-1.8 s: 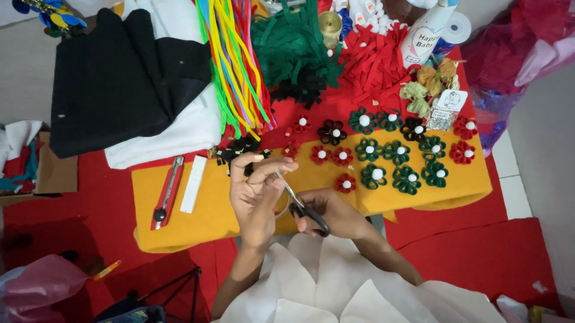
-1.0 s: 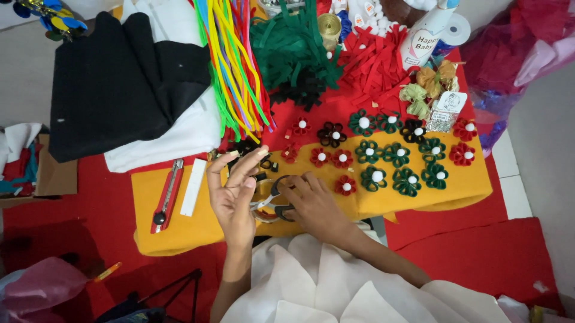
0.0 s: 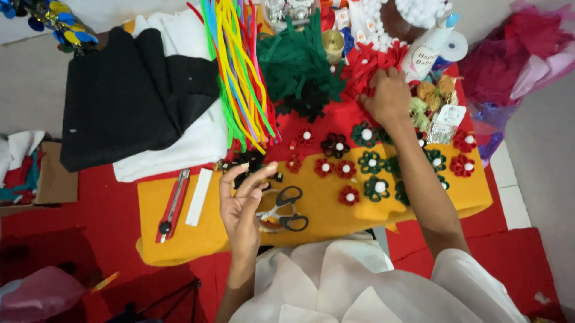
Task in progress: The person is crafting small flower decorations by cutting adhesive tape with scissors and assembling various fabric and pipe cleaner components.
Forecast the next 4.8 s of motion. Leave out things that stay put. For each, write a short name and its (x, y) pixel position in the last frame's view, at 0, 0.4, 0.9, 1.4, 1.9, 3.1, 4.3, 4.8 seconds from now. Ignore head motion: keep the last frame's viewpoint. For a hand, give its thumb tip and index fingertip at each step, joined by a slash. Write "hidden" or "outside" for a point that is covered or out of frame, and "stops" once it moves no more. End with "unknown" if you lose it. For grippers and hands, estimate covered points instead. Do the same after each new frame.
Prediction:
red felt strip: hidden hidden (371, 105) (397, 83) (408, 68) (401, 84) (381, 95) (327, 140)
left hand: (260, 189)/(245, 167) (263, 186)/(252, 166) (261, 187)/(248, 168) (261, 190)/(249, 170) (259, 192)/(251, 177) (259, 192)/(251, 178) (281, 185)/(265, 164) (311, 151)/(278, 130)
right hand: (363, 97)/(374, 86) (347, 115)/(346, 107) (368, 117)/(366, 105) (395, 72)/(395, 73) (423, 54)/(427, 56) (406, 59)/(395, 56) (376, 94)/(379, 82) (345, 129)/(354, 119)

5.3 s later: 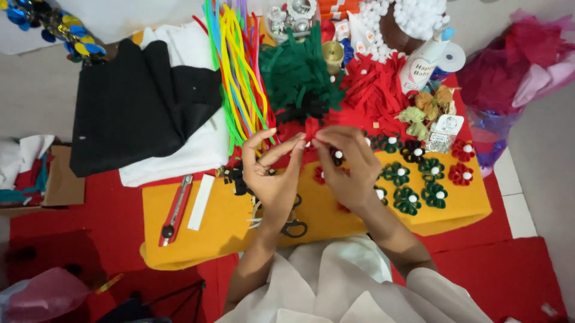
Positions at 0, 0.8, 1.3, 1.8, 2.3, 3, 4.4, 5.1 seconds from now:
black-handled scissors: (292, 220) (292, 220) (292, 220) (289, 219) (325, 222) (321, 197) (351, 104) (344, 103)
red felt strip: (311, 129) (309, 138) (309, 145) (291, 150) (278, 162) (298, 164) (298, 156) (301, 158)
left hand: (305, 143)/(275, 129) (303, 153)/(277, 147) (308, 152)/(277, 143) (280, 146)/(260, 142) (264, 161)/(248, 156) (281, 161)/(264, 155) (281, 158)/(260, 155) (292, 164)/(266, 163)
right hand: (314, 138)/(316, 135) (310, 151)/(309, 148) (325, 158)/(308, 145) (290, 223)/(290, 208) (334, 239)/(331, 208) (351, 213)/(305, 221) (356, 126)/(368, 106) (313, 155)/(314, 149)

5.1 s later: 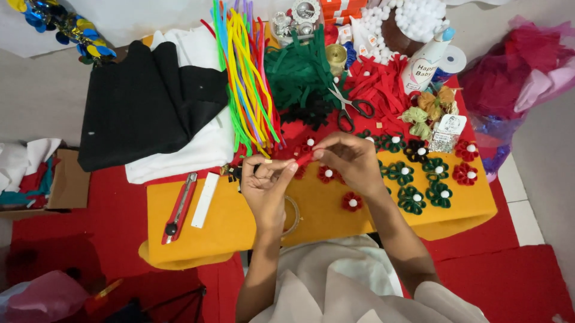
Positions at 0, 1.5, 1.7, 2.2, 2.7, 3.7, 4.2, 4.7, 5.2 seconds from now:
red felt strip: (305, 158) (326, 141) (326, 141) (324, 142) (322, 143) (318, 155) (312, 161) (314, 166) (307, 160)
short red felt piece: hidden (310, 185) (310, 183) (320, 194) (318, 185) (315, 186) (314, 187) (314, 187) hidden
left hand: (295, 164)/(270, 162) (311, 201)/(309, 181) (317, 195)/(310, 176) (320, 198)/(317, 195) (327, 192)/(320, 177) (319, 174)/(283, 149) (321, 172)/(279, 148) (313, 174)/(282, 153) (326, 183)/(303, 161)
right hand: (316, 155)/(317, 149) (343, 138)/(343, 134) (343, 140)/(344, 137) (342, 141)/(340, 140) (338, 143)/(338, 142) (327, 156)/(328, 153) (319, 156)/(320, 154) (321, 155)/(319, 150) (304, 160)/(305, 155)

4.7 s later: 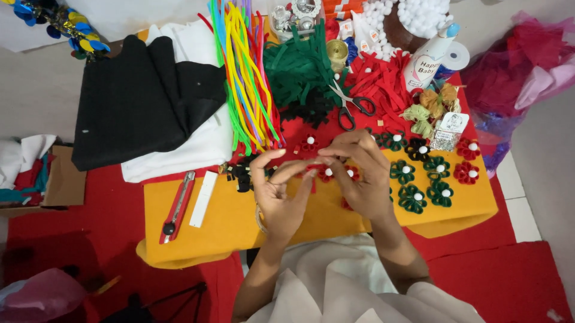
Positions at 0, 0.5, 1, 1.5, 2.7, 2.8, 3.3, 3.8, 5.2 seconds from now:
red felt strip: (314, 166) (307, 160) (314, 169) (306, 182) (307, 179) (307, 179) (310, 179) (317, 187) (320, 168)
left hand: (313, 173)/(281, 152) (326, 183)/(303, 160) (329, 191)/(310, 167) (308, 184)/(278, 164) (311, 179)/(280, 167) (310, 179)/(280, 170) (314, 183)/(289, 169) (321, 189)/(297, 161) (292, 206)/(250, 182)
right hand: (321, 154)/(319, 150) (304, 160)/(305, 155) (312, 164)/(313, 169) (322, 184)/(318, 183) (314, 172)/(320, 172) (314, 170)/(320, 171) (318, 172)/(324, 173) (323, 179)/(328, 177) (326, 164)/(324, 165)

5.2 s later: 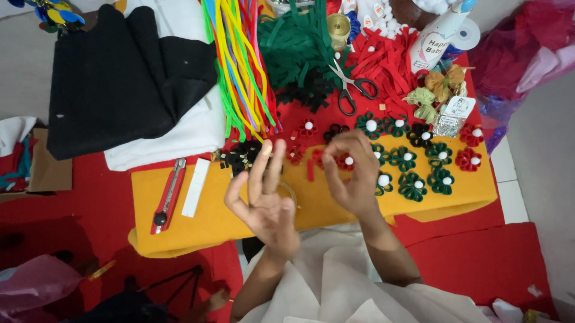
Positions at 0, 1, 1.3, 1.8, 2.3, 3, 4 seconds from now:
red felt strip: (319, 157) (306, 151) (311, 142) hidden hidden hidden hidden
short red felt piece: (310, 170) (310, 170) (310, 170) (310, 170) (307, 171) (326, 155) (329, 163)
left hand: (290, 200)/(244, 174) (267, 171)/(246, 149) (269, 172)/(251, 149) (278, 173)/(252, 150) (285, 173)/(254, 151) (306, 173)/(268, 142) (307, 169)/(274, 177)
right hand: (325, 153)/(324, 153) (309, 156)/(306, 154) (313, 162)/(316, 159) (308, 162)/(313, 161) (309, 165)/(313, 159) (324, 149)/(328, 146) (347, 156)/(346, 155)

